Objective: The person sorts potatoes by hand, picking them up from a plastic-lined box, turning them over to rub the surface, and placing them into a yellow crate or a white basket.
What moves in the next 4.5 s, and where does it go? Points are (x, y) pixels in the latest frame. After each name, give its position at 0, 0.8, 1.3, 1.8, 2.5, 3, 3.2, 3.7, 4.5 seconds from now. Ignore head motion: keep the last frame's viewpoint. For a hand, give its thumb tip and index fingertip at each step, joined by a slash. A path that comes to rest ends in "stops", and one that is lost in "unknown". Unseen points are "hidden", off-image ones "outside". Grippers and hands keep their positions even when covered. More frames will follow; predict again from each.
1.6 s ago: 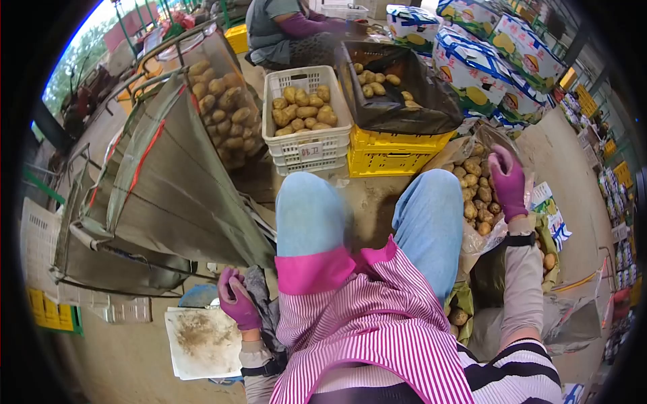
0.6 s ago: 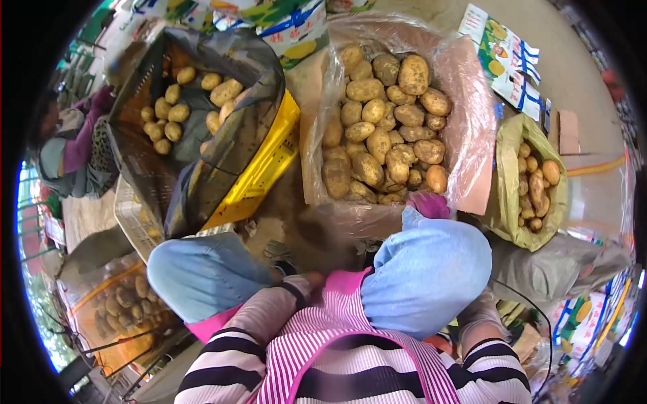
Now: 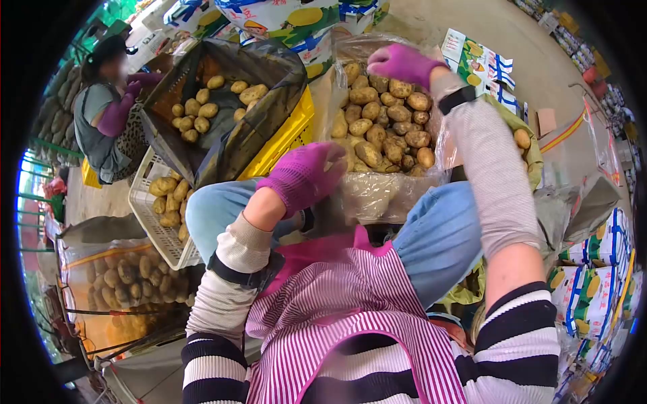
large oblong potato: hidden (346, 126) (355, 124) (347, 129) (342, 141) (349, 128) (352, 122) stops
left hand: (345, 167)/(342, 157) (352, 139)/(338, 114) (362, 123)/(346, 120) (359, 128)/(341, 125) (328, 123)/(334, 134) (335, 119)/(344, 129) (337, 113)/(345, 116) (337, 113)/(339, 111) (350, 126)/(338, 103)
right hand: (370, 71)/(372, 66) (355, 128)/(349, 113) (371, 127)/(366, 113) (362, 126)/(353, 119) (351, 131)/(345, 121) (349, 121)/(356, 112) (372, 107)/(362, 113) (363, 111)/(358, 106) (377, 105)/(368, 112)

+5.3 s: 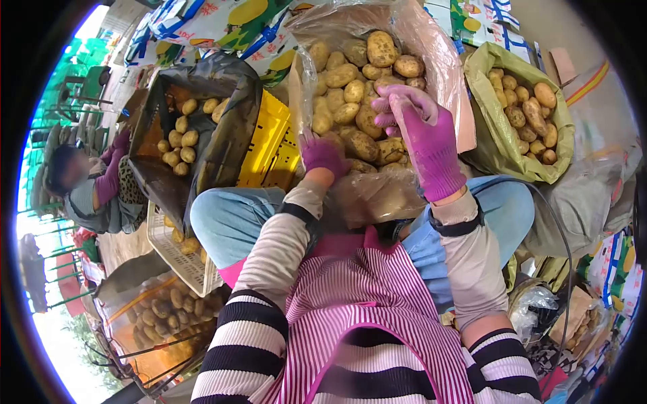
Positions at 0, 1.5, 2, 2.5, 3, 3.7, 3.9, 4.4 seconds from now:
large dirt-speckled potato: hidden (265, 202) (277, 213) (272, 237) hidden hidden hidden hidden
left hand: (351, 162)/(325, 137) (239, 191)/(261, 179) (257, 226)/(277, 179) (257, 260)/(258, 192) (273, 196)/(274, 180) (364, 157)/(346, 141) (376, 146)/(355, 134) (301, 142)/(315, 120)
right hand: (393, 95)/(383, 91) (266, 230)/(252, 194) (290, 239)/(273, 187) (281, 267)/(275, 208) unknown

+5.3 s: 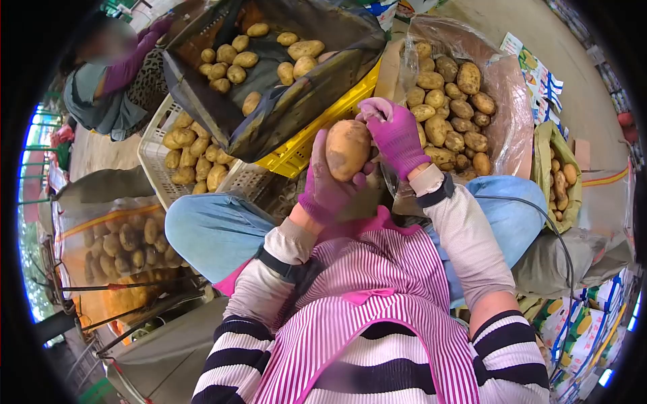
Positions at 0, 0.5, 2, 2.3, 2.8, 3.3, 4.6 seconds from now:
large brownish potato: (348, 149) (351, 149) (349, 141) (355, 141) (322, 114) hidden hidden
left hand: (318, 131)/(356, 131) (324, 126)/(367, 132) (322, 126)/(359, 131) (326, 120)/(365, 127) (290, 99)/(332, 98) (384, 85)/(374, 63) (464, 132)/(444, 96)
right hand: (363, 111)/(362, 105) (359, 109)/(359, 109) (356, 121)/(351, 108) (377, 108)/(367, 103) (415, 81)/(397, 78) (566, 108)/(545, 84) (472, 143)/(470, 112)

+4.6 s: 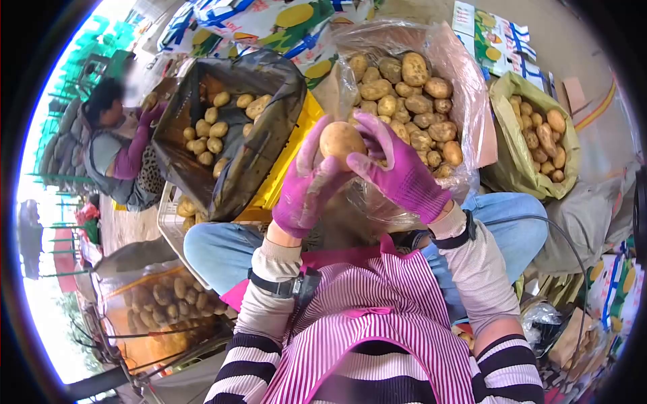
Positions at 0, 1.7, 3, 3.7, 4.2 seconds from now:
round tan potato: (342, 144) (520, 341) hidden hidden hidden
left hand: (333, 152)/(329, 119) (321, 191)/(327, 180) (377, 151)/(360, 139) (295, 177)/(290, 138) (262, 163)/(290, 151)
right hand: (353, 157)/(359, 122) (514, 346)/(527, 327) (496, 72)/(479, 56) (292, 172)/(306, 125) (281, 155)/(300, 124)

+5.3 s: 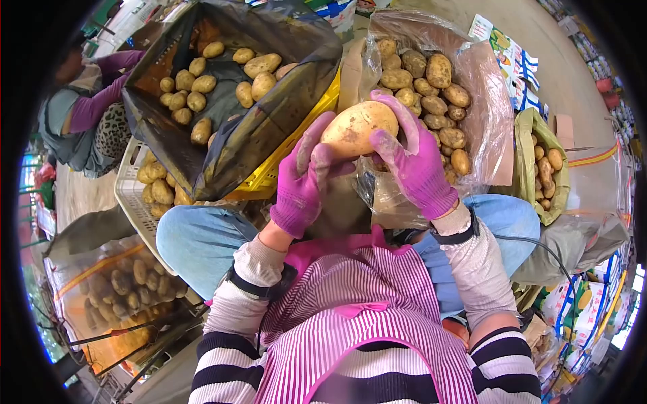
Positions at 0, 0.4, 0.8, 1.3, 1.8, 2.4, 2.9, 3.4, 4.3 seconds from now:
large pale yellow potato: (359, 130) (361, 131) (363, 147) hidden hidden hidden hidden hidden hidden
oval yellow potato: hidden hidden hidden hidden hidden (447, 130) (431, 152) (416, 162) hidden
left hand: (328, 144)/(331, 118) (313, 127)/(340, 119) (337, 134)/(348, 119) (370, 110)/(365, 97) (387, 128)/(384, 108) (451, 146)/(426, 102) (443, 172)/(423, 131) (429, 184)/(410, 141) (286, 94)/(282, 86)
right hand: (370, 136)/(377, 97) (363, 157)/(377, 96) (404, 128)/(394, 112) (559, 140)/(544, 114) (522, 128)/(511, 113) (456, 153)/(457, 109) (443, 137)/(433, 124) (429, 140)/(413, 140) (422, 173)/(415, 161)

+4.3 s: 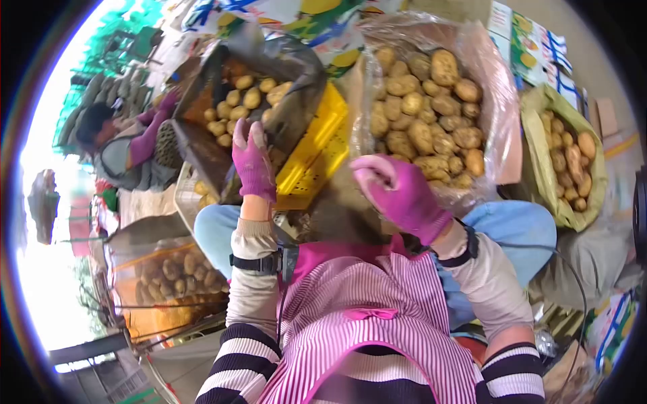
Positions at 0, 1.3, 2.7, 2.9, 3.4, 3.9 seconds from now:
plump speckled potato: hidden (362, 147) (227, 119) (260, 88) stops
left hand: (263, 126)/(264, 119) (358, 159)/(329, 129) (219, 131)/(245, 117) (352, 122)/(356, 116) (425, 110)/(398, 99) (372, 83)/(400, 89)
right hand: (362, 176)/(359, 165) (351, 183)/(364, 135) (425, 124)/(414, 114) (517, 101)/(498, 85) (523, 99)/(504, 88) (490, 90)/(475, 84)

